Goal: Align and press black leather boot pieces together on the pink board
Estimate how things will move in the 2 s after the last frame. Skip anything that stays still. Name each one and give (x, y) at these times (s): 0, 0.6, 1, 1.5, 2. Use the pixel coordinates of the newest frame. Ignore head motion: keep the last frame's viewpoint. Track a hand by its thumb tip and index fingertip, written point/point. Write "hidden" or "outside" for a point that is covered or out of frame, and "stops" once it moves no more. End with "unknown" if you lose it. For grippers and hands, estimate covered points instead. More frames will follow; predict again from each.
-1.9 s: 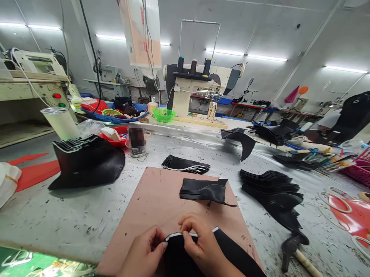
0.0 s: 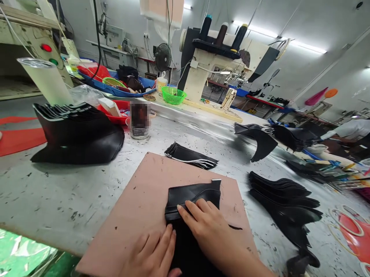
large black leather boot panel: (191, 252) (191, 254) (205, 255) (208, 259) (217, 265)
seamed black leather boot piece: (194, 199) (193, 200) (194, 203) (198, 204) (198, 205)
left hand: (179, 258)/(177, 235) (175, 258)/(178, 235) (178, 258)/(179, 235) (177, 258)/(179, 233) (191, 270)/(193, 220)
right hand: (191, 219)/(179, 207) (192, 223)/(180, 209) (214, 214)/(216, 197) (218, 225)/(210, 211) (219, 227)/(209, 211)

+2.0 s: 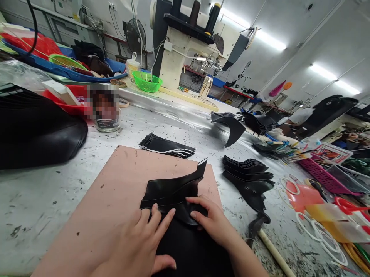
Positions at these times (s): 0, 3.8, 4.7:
black leather boot strip with white-edged tab: hidden (170, 234) (195, 237)
right hand: (193, 213)/(184, 200) (174, 236)/(166, 229) (162, 249)/(152, 259)

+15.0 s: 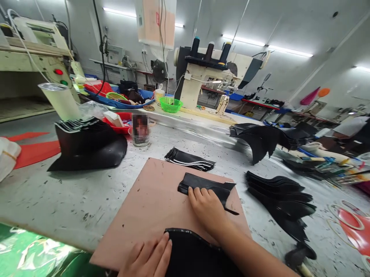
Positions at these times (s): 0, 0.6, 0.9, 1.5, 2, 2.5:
black leather boot strip with white-edged tab: (206, 189) (188, 206) (189, 207) (193, 213) (200, 210) (200, 207)
large black leather boot panel: (194, 255) (189, 260) (190, 261) (202, 262) (207, 264) (218, 269)
left hand: outside/(171, 244) outside/(173, 248) outside/(174, 247) outside/(177, 245) outside/(183, 230) outside/(196, 232)
right hand: (197, 200)/(189, 191) (191, 228)/(179, 218) (190, 229)/(178, 218) (215, 231)/(213, 221) (219, 237)/(211, 225) (218, 228)/(210, 218)

